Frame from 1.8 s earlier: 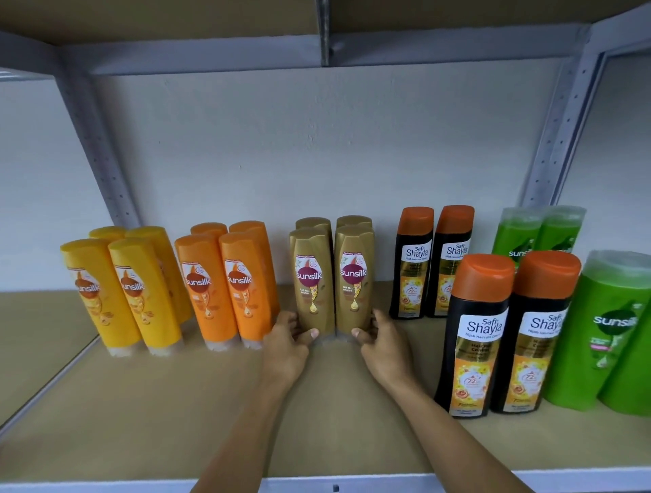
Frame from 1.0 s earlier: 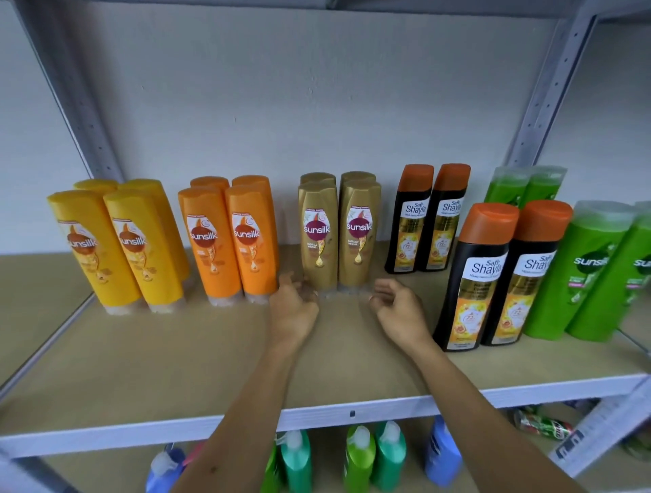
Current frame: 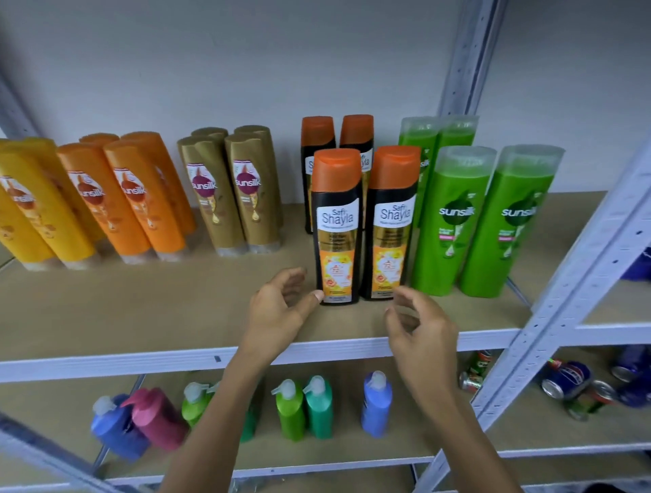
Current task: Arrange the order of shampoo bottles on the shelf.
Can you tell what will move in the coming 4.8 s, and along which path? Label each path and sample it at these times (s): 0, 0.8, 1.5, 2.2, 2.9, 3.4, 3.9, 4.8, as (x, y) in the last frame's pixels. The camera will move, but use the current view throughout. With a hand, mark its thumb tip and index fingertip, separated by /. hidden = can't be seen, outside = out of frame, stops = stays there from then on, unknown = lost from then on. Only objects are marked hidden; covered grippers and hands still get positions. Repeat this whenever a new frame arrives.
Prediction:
black Safi Shayla bottle with orange cap: (337, 229) (327, 221) (319, 195) (320, 190) stops
black Safi Shayla bottle with orange cap: (391, 225) (378, 218) (359, 195) (357, 187) stops
green Sunsilk bottle with clear cap: (451, 222) (451, 222) (451, 222) (451, 222) (451, 222) (451, 222) (451, 222) (431, 208)
green Sunsilk bottle with clear cap: (511, 222) (511, 222) (511, 222) (511, 222) (511, 222) (511, 222) (511, 222) (476, 207)
left hand: (320, 294)/(304, 269) (328, 272)/(312, 259) (318, 240)/(302, 230) (317, 235)/(304, 226) (318, 237)/(304, 230) (324, 265)/(323, 252) (422, 284)/(399, 256) (431, 256)/(413, 243)
right hand: (389, 310)/(391, 287) (371, 275)/(389, 263) (356, 247)/(372, 231) (354, 234)/(368, 221) (358, 245)/(368, 229) (381, 298)/(375, 287) (479, 290)/(505, 267) (466, 255)/(485, 233)

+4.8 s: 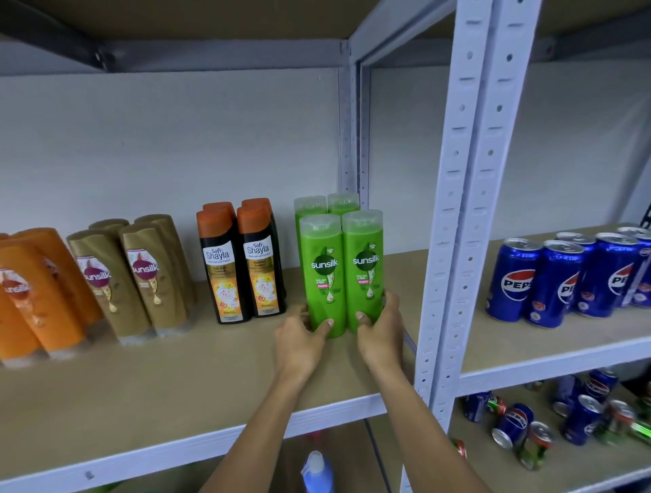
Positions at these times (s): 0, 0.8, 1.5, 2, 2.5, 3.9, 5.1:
green Sunsilk bottle with clear cap: (323, 275) (318, 260) (317, 259) (317, 258) (323, 271) (323, 271) hidden
green Sunsilk bottle with clear cap: (364, 270) (352, 254) (350, 254) (351, 254) (358, 267) (358, 267) hidden
blue pump bottle: (317, 475) (317, 475) (317, 475) (317, 475) (317, 475) (317, 475) (321, 489)
left hand: (331, 321)/(316, 310) (326, 299)/(310, 290) (324, 297)/(309, 287) (324, 295)/(309, 289) (307, 313)/(306, 302) outside outside
right hand: (362, 316)/(376, 293) (359, 300)/(362, 270) (354, 296)/(359, 270) (354, 295)/(362, 268) (359, 305)/(367, 282) outside outside

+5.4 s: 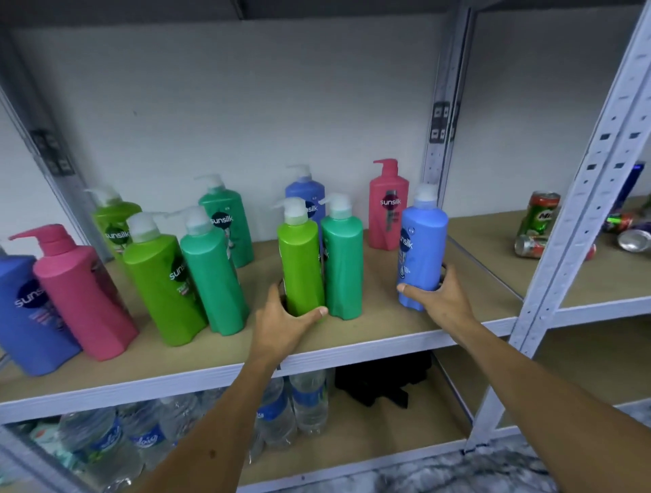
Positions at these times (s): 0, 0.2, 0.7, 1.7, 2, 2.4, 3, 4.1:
lime green pump bottle: (301, 262) (301, 263) (286, 274) (244, 299) (243, 298) (245, 297) (245, 293) (33, 334)
blue pump bottle: (421, 252) (421, 253) (414, 266) (299, 271) stops
left hand: (327, 309)/(289, 279) (325, 302)/(278, 268) (310, 314)/(274, 276) (268, 352)/(226, 306) (269, 350)/(226, 307) (269, 348)/(226, 308) (270, 333)/(216, 311) (49, 376)/(12, 356)
right hand: (397, 288)/(429, 263) (396, 285)/(423, 265) (391, 302)/(417, 285) (277, 319)/(314, 297) (286, 333)/(317, 299) (284, 328)/(314, 310) (295, 329)/(314, 317) (102, 367)/(123, 334)

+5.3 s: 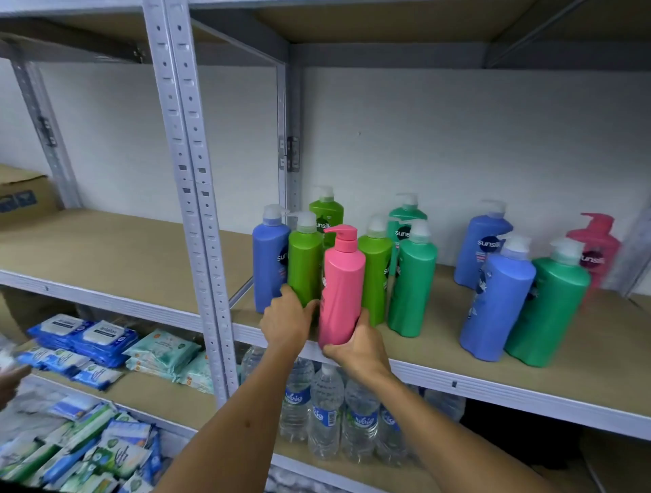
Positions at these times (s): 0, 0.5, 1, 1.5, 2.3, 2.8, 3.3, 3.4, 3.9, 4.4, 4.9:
pink pump bottle: (342, 290) (378, 308) (567, 343) outside outside outside stops
teal pump bottle: (547, 307) (547, 307) (547, 307) (547, 307) (547, 307) (547, 307) (546, 305) (545, 303) (558, 318) (507, 329) (444, 301)
left hand: (314, 299)/(289, 298) (319, 345)/(310, 345) (496, 389)/(489, 387) (627, 404)/(585, 372) (614, 400)/(586, 367) (574, 401)/(579, 378) (476, 375)/(457, 361) (474, 372)/(460, 349) (457, 383)/(457, 345) (380, 347)/(375, 336) (385, 335)/(373, 322)
right hand: (320, 349)/(347, 315) (359, 369)/(379, 330) (543, 411)/(552, 365) (647, 405)/outside (635, 392)/outside (634, 407)/outside (515, 357)/(549, 325) (512, 356)/(537, 323) (518, 371)/(554, 352) (477, 389)/(504, 358) (418, 353)/(446, 329)

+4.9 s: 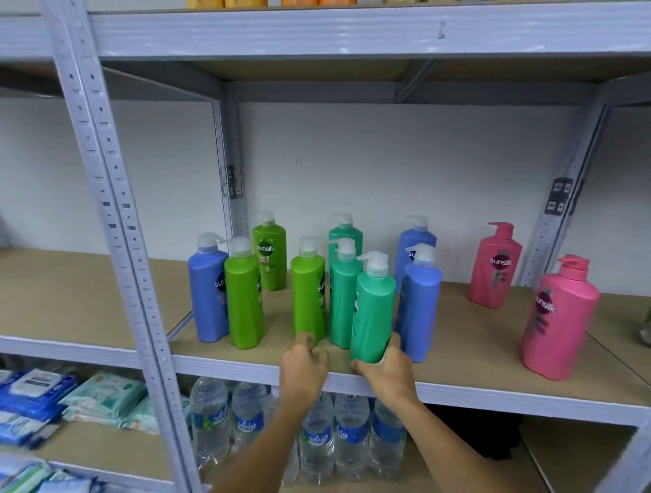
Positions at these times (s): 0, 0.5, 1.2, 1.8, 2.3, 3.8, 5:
teal pump bottle: (372, 311) (369, 316) (308, 304) (301, 296) (303, 297) stops
lime green pump bottle: (308, 294) (307, 291) (263, 311) (263, 310) (263, 309) (129, 328) (200, 296)
blue pump bottle: (209, 291) (209, 291) (209, 291) (209, 291) (209, 291) (204, 281) (258, 318)
left hand: (322, 349)/(311, 338) (320, 328)/(296, 312) (274, 350)/(238, 324) (274, 350)/(240, 324) (276, 348)/(244, 328) (151, 365)/(123, 344) (212, 335)/(184, 311)
right hand: (351, 363)/(376, 337) (350, 372)/(373, 339) (295, 352)/(321, 340) (289, 339)/(312, 336) (290, 340)/(316, 331) (187, 326)/(229, 304) (245, 367)/(265, 338)

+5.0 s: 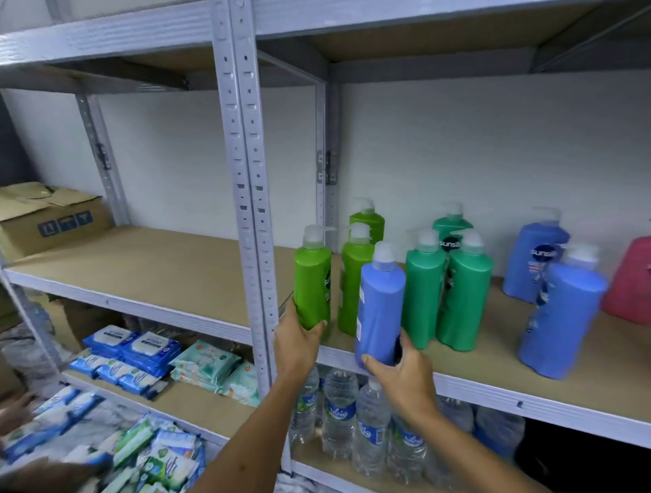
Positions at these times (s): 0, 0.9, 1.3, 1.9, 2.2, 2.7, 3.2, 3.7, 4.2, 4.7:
blue pump bottle: (380, 310) (490, 332) outside (620, 320) stops
left hand: (325, 321)/(297, 295) (409, 357)/(413, 344) (527, 384)/(522, 362) (544, 371)/(517, 354) (566, 382)/(514, 341) stops
right hand: (363, 358)/(380, 331) (464, 387)/(486, 359) (615, 405)/(641, 383) (587, 368)/(610, 347) outside outside outside outside outside outside

